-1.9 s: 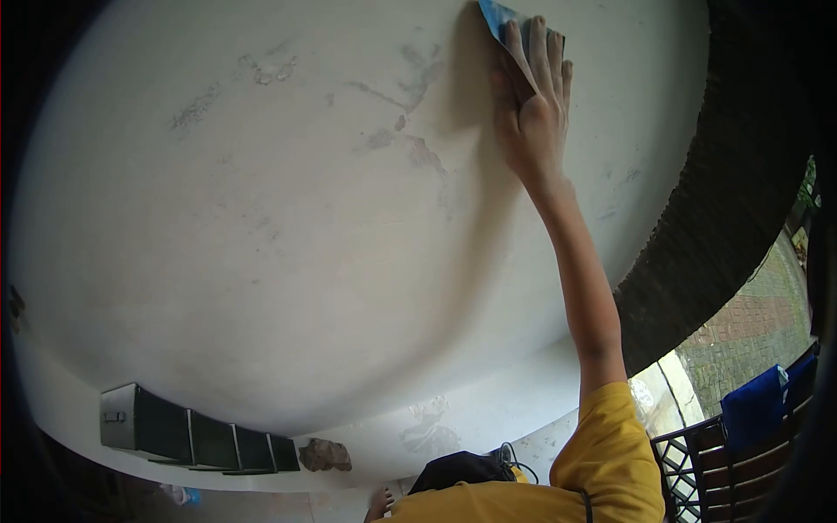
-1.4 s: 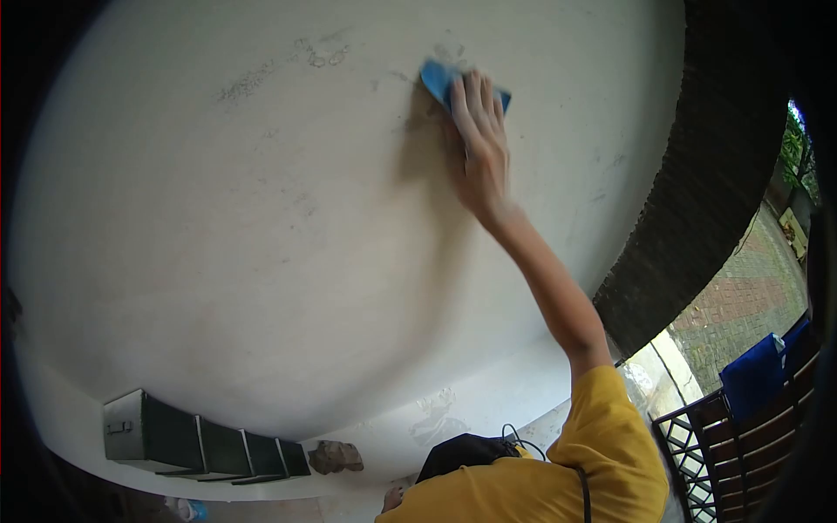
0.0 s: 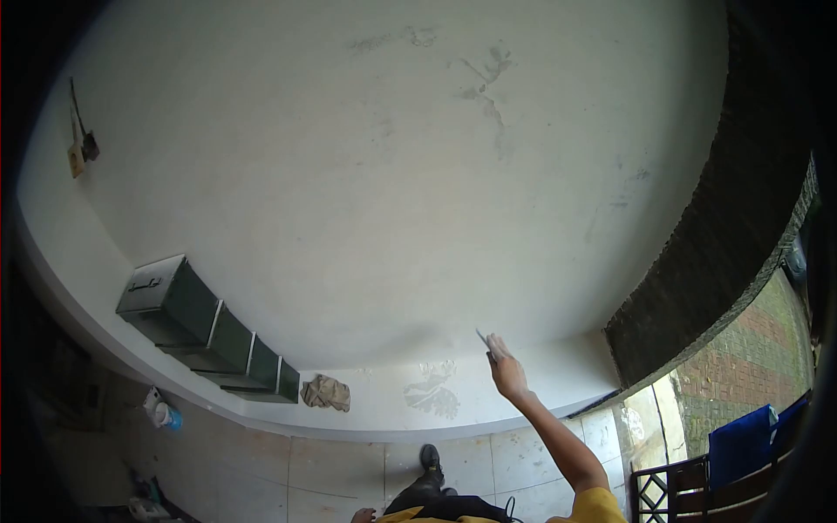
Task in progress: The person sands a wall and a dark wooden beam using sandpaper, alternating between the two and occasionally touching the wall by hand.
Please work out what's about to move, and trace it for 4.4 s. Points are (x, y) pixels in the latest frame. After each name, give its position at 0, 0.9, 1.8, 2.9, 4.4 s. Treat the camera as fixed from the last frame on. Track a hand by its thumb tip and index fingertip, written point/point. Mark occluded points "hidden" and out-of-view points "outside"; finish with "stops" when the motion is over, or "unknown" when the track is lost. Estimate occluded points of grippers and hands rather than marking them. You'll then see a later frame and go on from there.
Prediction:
folded blue and reddish-brown sandpaper: (488, 344) (402, 44) (405, 52) hidden hidden
left hand: (375, 509)/(376, 510) (332, 485)/(336, 486) (340, 456)/(342, 459) unknown
right hand: (490, 349)/(490, 329) (396, 59)/(392, 25) (405, 77)/(390, 43) unknown

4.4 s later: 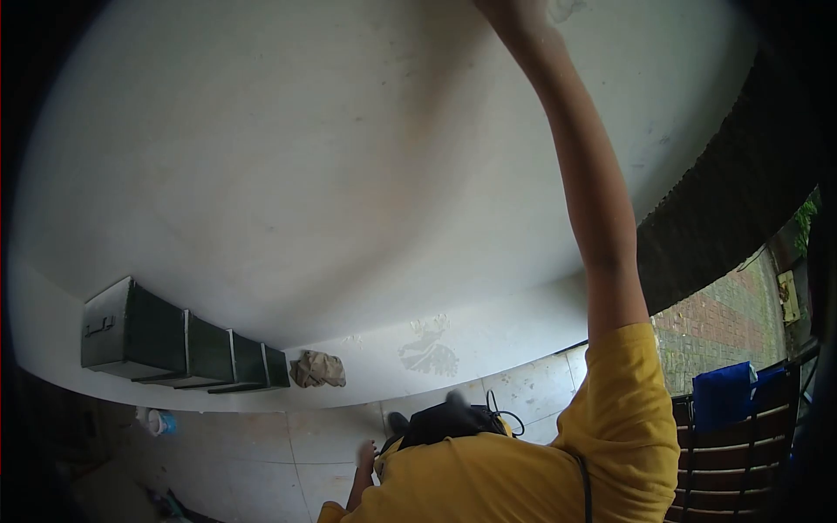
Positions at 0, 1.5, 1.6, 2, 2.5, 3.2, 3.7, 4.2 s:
folded blue and reddish-brown sandpaper: hidden hidden hidden (453, 218) (463, 218) (481, 218) (450, 308) (486, 249)

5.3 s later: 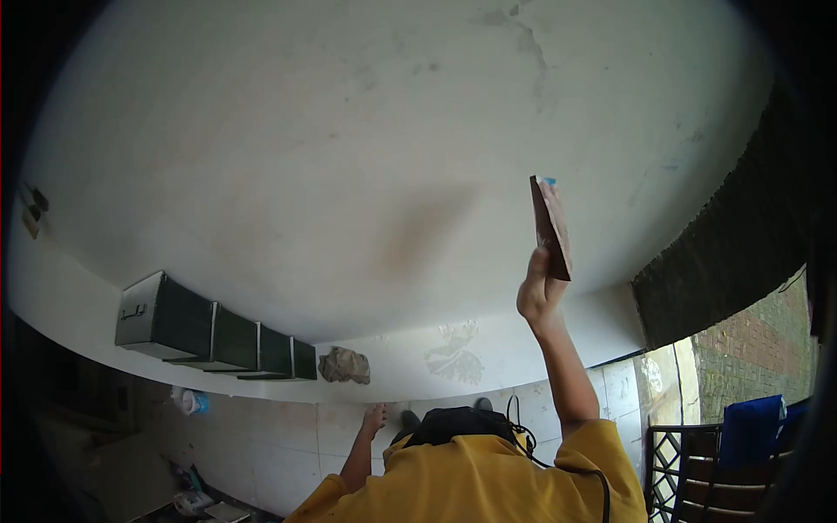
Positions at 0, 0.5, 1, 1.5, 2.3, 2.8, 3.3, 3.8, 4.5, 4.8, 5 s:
folded blue and reddish-brown sandpaper: (551, 226) outside outside (408, 200) (402, 183) (383, 198) outside (405, 274) (414, 207) (387, 145) (336, 34)
left hand: (381, 404)/(385, 405) (342, 438)/(347, 439) (347, 414)/(351, 415) (373, 405)/(377, 406) (379, 454)/(381, 456) (354, 482)/(359, 482) (366, 485)/(372, 485) (369, 422)/(375, 423) (346, 405)/(350, 406) (340, 407)/(345, 406) (339, 432)/(344, 431)
right hand: (526, 241)/(531, 205) outside (319, 48)/(282, 16) (401, 204)/(363, 195) (397, 201)/(359, 180) (384, 222)/(354, 191) (202, 7)/outside (407, 291)/(383, 275) (408, 218)/(410, 183) (383, 155)/(377, 124) (332, 65)/(331, 33)

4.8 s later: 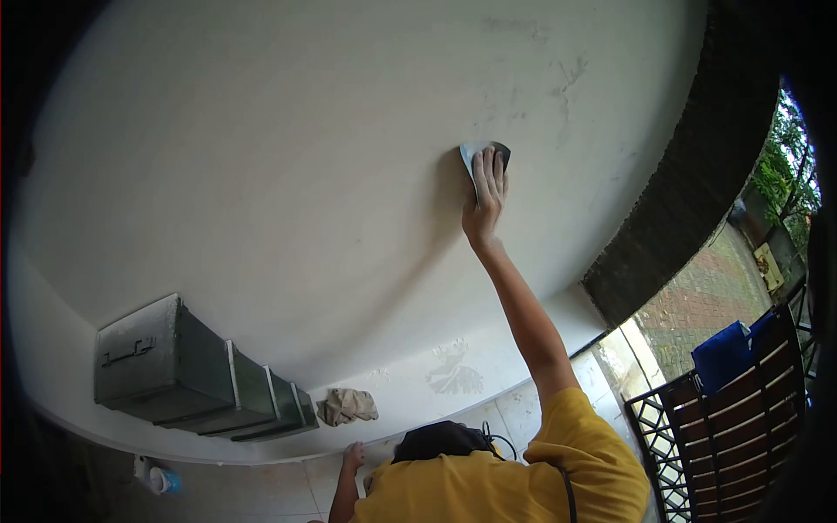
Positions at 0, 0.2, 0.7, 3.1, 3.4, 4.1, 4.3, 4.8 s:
folded blue and reddish-brown sandpaper: (484, 163) (499, 81) (496, 122) hidden hidden (553, 457) (555, 440) (541, 361)
left hand: (361, 446)/(364, 444) (365, 473)/(367, 471) (370, 460)/(371, 461) unknown
right hand: (476, 171)/(480, 147) (488, 99)/(492, 78) (493, 127)/(496, 102) unknown

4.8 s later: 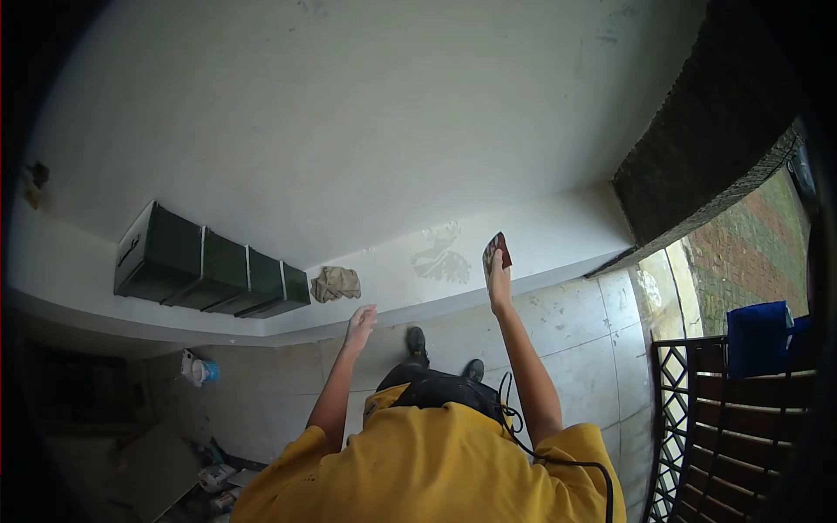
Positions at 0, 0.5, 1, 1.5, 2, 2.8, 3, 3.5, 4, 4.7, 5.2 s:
folded blue and reddish-brown sandpaper: (497, 252) (408, 138) (439, 103) (432, 109) (398, 136) (395, 140) (444, 128) (444, 126) (434, 122) (423, 139) (407, 184)
left hand: (373, 311)/(375, 307) (225, 170)/(204, 158) (215, 145)/(196, 130) (218, 144)/(203, 125) stops
right hand: (498, 249)/(498, 238) (391, 138)/(417, 123) (424, 97)/(451, 89) (414, 107)/(437, 96) (395, 130)/(412, 122) (393, 135)/(409, 124) (430, 112)/(450, 104) (431, 112)/(447, 104) (415, 123)/(437, 112) (411, 139)/(431, 128) (506, 94)/(524, 93)

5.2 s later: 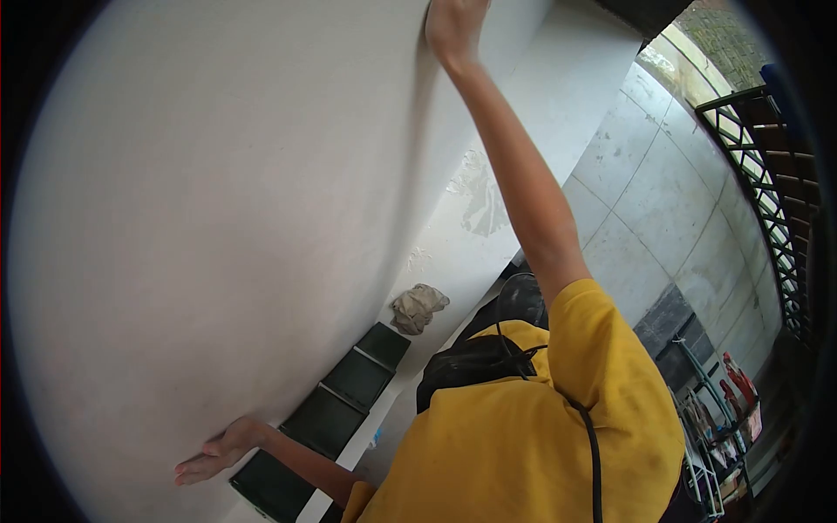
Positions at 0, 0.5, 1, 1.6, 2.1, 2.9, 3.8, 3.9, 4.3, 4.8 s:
folded blue and reddish-brown sandpaper: (424, 206) (446, 253) (590, 189) (631, 93) (645, 114) hidden hidden hidden hidden hidden
left hand: (203, 453)/(172, 466) (208, 461)/(175, 476) (273, 364)/(234, 389) (501, 142)/(457, 110) (355, 240)/(324, 218) (383, 26)/(322, 46) outside unknown
right hand: outside (443, 261)/(428, 240) (615, 175)/(581, 172) (645, 74)/(616, 76) (665, 125)/(632, 123) unknown

